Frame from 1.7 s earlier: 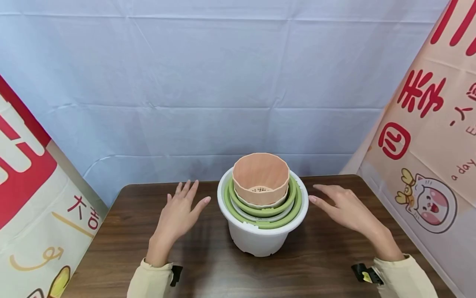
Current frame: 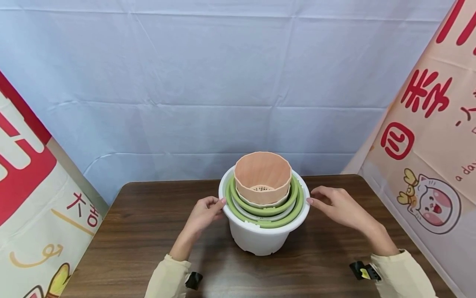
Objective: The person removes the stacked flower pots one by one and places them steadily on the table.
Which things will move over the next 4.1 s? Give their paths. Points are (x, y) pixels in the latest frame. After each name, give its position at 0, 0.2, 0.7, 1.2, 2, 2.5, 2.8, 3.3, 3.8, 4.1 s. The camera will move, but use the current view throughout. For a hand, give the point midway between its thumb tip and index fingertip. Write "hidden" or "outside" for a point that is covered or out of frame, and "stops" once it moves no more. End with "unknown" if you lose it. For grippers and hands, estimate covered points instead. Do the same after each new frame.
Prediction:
right hand: (313, 198) (315, 195) (313, 187) (308, 175) (296, 162) (294, 163) (291, 162) (298, 162) (301, 163) (305, 162)

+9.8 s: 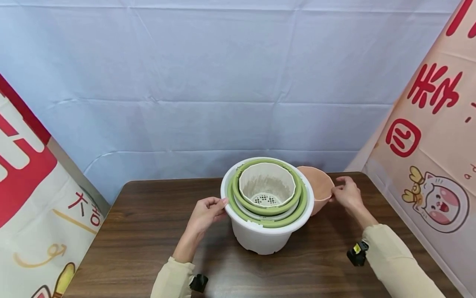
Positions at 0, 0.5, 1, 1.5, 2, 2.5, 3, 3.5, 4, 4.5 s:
peach ribbed flower pot: (315, 190) (310, 186) (294, 187) (310, 176) stops
right hand: (341, 184) (335, 181) (331, 179) (331, 177) (329, 172) (326, 166) (322, 156) (313, 156) (302, 159) (296, 164)

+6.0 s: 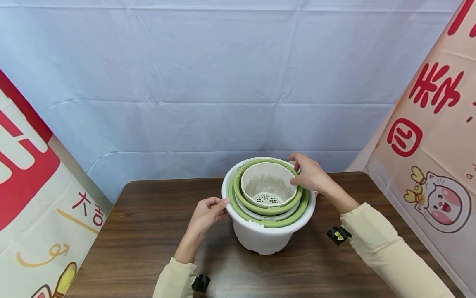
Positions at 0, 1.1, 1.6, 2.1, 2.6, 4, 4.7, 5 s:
cream ribbed flower pot: (269, 185) (269, 183) (269, 182) (270, 181) (270, 181) (274, 177) (279, 172) (281, 170)
right hand: (296, 170) (296, 168) (296, 167) (297, 164) (298, 164) (303, 165) (309, 159) (313, 156)

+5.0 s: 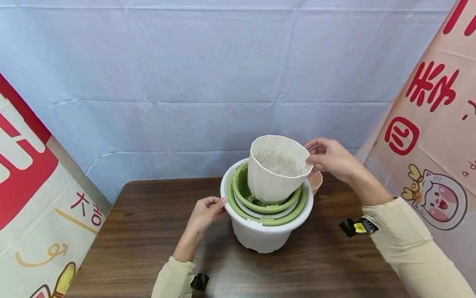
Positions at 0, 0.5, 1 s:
cream ribbed flower pot: (279, 169) (285, 162) (294, 153)
right hand: (310, 155) (317, 148) (329, 141)

